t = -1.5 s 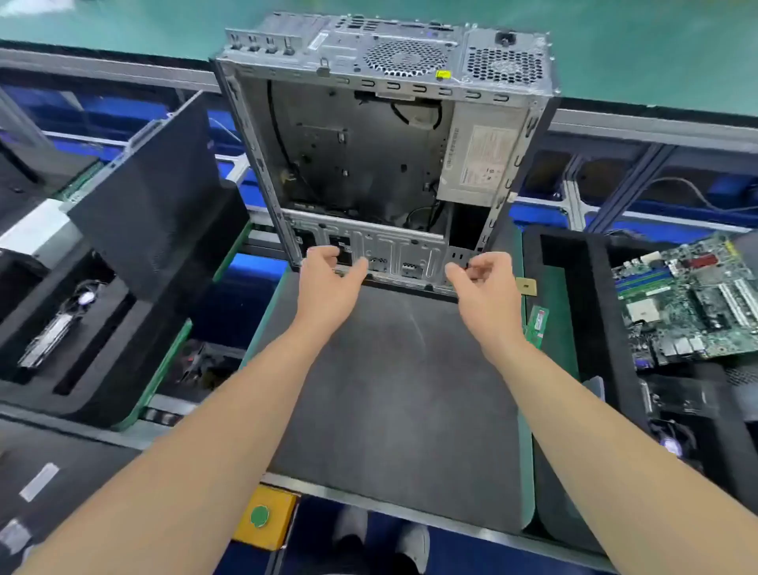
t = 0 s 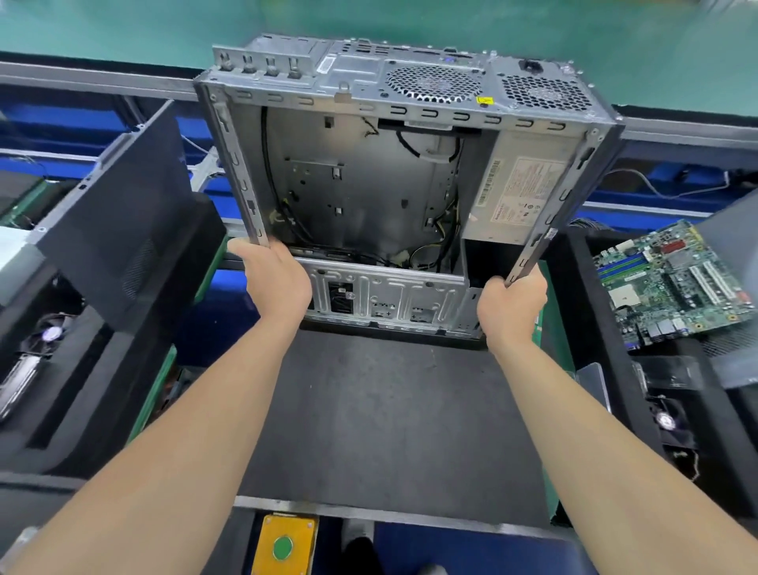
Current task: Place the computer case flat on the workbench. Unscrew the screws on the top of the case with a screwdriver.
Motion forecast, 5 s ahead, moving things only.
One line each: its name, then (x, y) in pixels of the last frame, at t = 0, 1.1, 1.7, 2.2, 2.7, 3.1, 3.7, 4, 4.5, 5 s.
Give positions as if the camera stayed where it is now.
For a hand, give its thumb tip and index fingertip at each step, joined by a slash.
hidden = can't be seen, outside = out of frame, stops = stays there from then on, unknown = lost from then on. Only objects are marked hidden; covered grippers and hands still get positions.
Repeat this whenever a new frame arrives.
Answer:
open black and silver computer case: (400, 196) (418, 294) (414, 273) (411, 290) (409, 295) (409, 305) (414, 249) stops
left hand: (266, 240)/(255, 246) (251, 290)/(248, 294) (280, 252)/(273, 256) (297, 250)/(287, 251) (320, 250)/(293, 233) (338, 277)/(328, 249) (295, 438)/(286, 381) (201, 560)/(212, 549) outside outside
right hand: (503, 285)/(508, 266) (541, 312)/(534, 303) (523, 281)/(524, 282) (512, 280)/(516, 283) (487, 267)/(527, 254) (444, 295)/(468, 259) (311, 443)/(300, 419) (213, 544)/(203, 540) outside outside

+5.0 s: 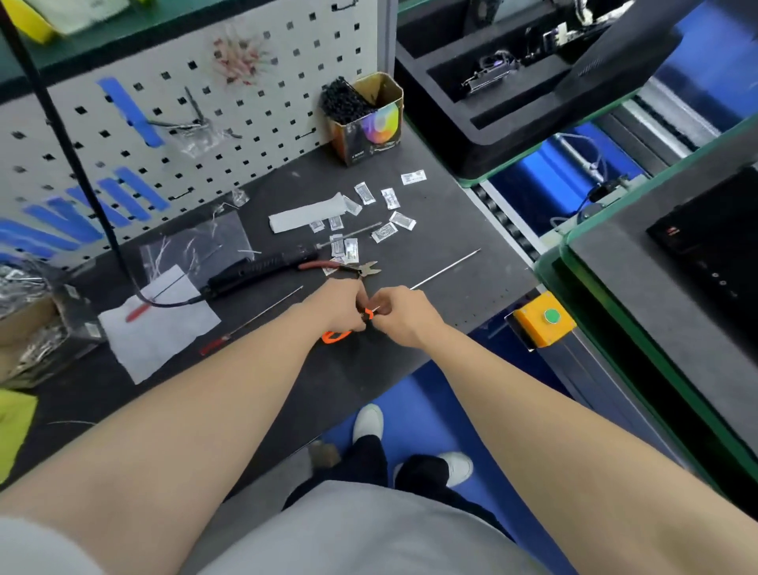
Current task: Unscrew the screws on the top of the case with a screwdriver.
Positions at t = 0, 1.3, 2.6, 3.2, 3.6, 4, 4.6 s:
long screwdriver with orange and black handle: (385, 303) (699, 139) outside outside outside outside outside
left hand: (359, 327)/(363, 308) (643, 163)/(643, 173) outside outside outside outside outside
right hand: (379, 318)/(369, 307) (677, 134)/(681, 164) outside outside outside outside outside

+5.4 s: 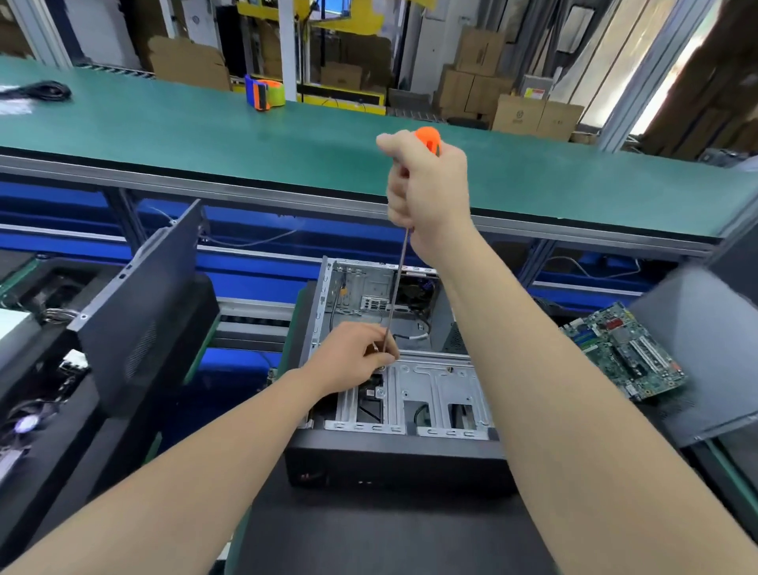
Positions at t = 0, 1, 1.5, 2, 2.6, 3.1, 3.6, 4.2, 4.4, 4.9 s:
long screwdriver with orange and black handle: (410, 225) (428, 223) (398, 222) (407, 213) (425, 218) (416, 216) (421, 222) (427, 223) (424, 222) (420, 224)
left hand: (393, 357)/(397, 360) (392, 364)/(389, 347) (393, 365)/(385, 352) (392, 363)/(389, 347) (396, 361)/(386, 355) (398, 351)/(379, 360) (399, 352)/(377, 358) (395, 353)/(373, 366) (395, 350)/(377, 360) (389, 352)/(375, 359)
right hand: (381, 150)/(424, 169) (429, 111)/(436, 172) (358, 152)/(395, 168) (413, 120)/(408, 141) (420, 127)/(438, 162) (425, 113)/(409, 150) (398, 143)/(437, 163) (429, 128)/(436, 173) (404, 142)/(435, 182) (381, 172)/(412, 179)

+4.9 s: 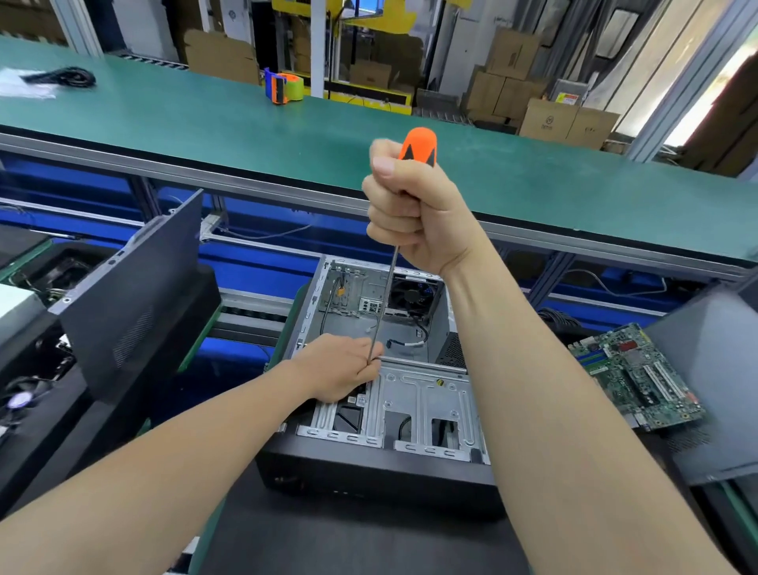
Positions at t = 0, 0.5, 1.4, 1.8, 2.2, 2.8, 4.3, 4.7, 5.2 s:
long screwdriver with orange and black handle: (400, 228) (405, 226) (411, 230) (405, 231) (396, 231) (384, 227) (400, 226) stops
left hand: (377, 358)/(361, 364) (385, 376)/(383, 353) (374, 362)/(376, 367) (373, 364)/(380, 364) (368, 365)/(368, 368) (372, 368)/(380, 366) stops
right hand: (360, 169)/(394, 178) (409, 140)/(413, 143) (398, 135)/(414, 184) (379, 158)/(418, 177) (368, 142)/(400, 178) (349, 169)/(400, 181) (376, 147)/(401, 181) (367, 159)/(408, 182) (364, 162)/(409, 180)

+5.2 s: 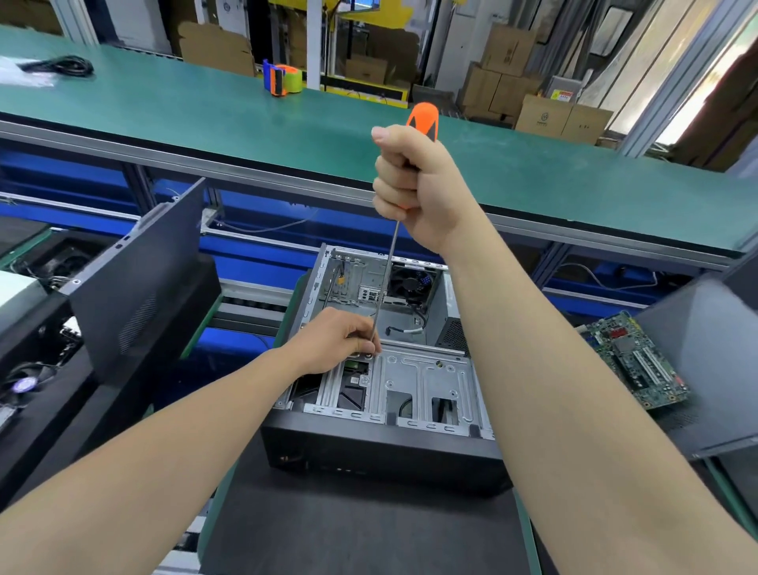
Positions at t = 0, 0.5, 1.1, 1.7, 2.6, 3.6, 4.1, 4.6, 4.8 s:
long screwdriver with orange and black handle: (403, 207) (406, 208) (394, 206) (398, 206) (417, 208) (411, 208) (404, 200) (412, 200) (423, 204)
left hand: (371, 345)/(377, 350) (373, 348)/(375, 350) (370, 356)/(374, 354) (350, 344)/(376, 350) (371, 345)/(380, 348) (372, 356)/(374, 353) (367, 349)/(380, 351) (366, 335)/(376, 336) (366, 334)/(374, 333)
right hand: (370, 144)/(413, 162) (385, 136)/(420, 169) (360, 141)/(393, 165) (362, 152)/(407, 171) (398, 143)/(425, 181) (389, 140)/(412, 177) (377, 162)/(406, 179) (383, 160)/(414, 177) (395, 164)/(424, 181)

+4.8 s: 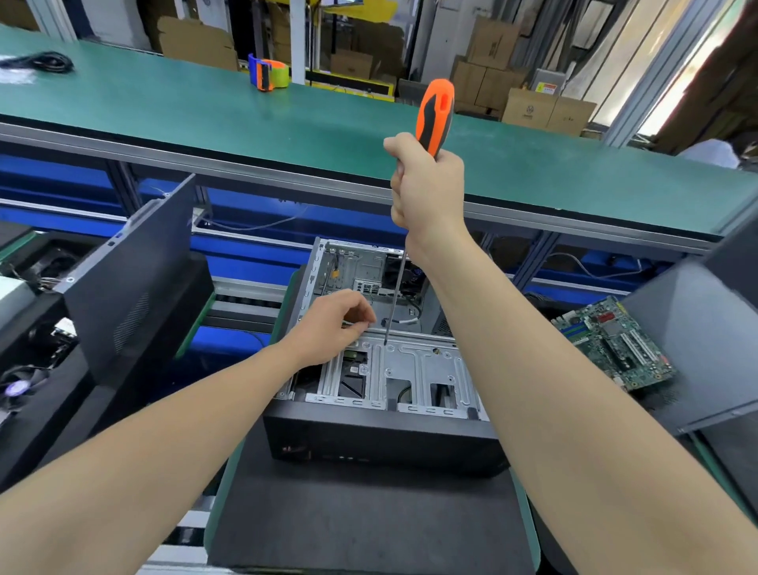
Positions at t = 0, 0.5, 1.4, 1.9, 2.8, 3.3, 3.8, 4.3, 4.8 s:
long screwdriver with orange and black handle: (418, 192) (457, 247) (604, 442) (595, 466) (519, 323) (365, 253) (276, 214) (275, 211) (281, 209)
left hand: (364, 324)/(371, 323) (433, 317)/(437, 311) (574, 471)/(579, 452) (580, 501)/(575, 480) (488, 313)/(500, 279) (329, 300)/(362, 280) (276, 314)/(310, 317) (272, 318)/(305, 324) (275, 319)/(306, 325)
right hand: (389, 153)/(419, 169) (412, 199)/(467, 238) (614, 458)/(588, 447) (604, 479)/(585, 468) (511, 326)/(496, 319) (338, 247)/(358, 232) (241, 199)/(267, 194) (246, 186)/(271, 191) (252, 186)/(271, 188)

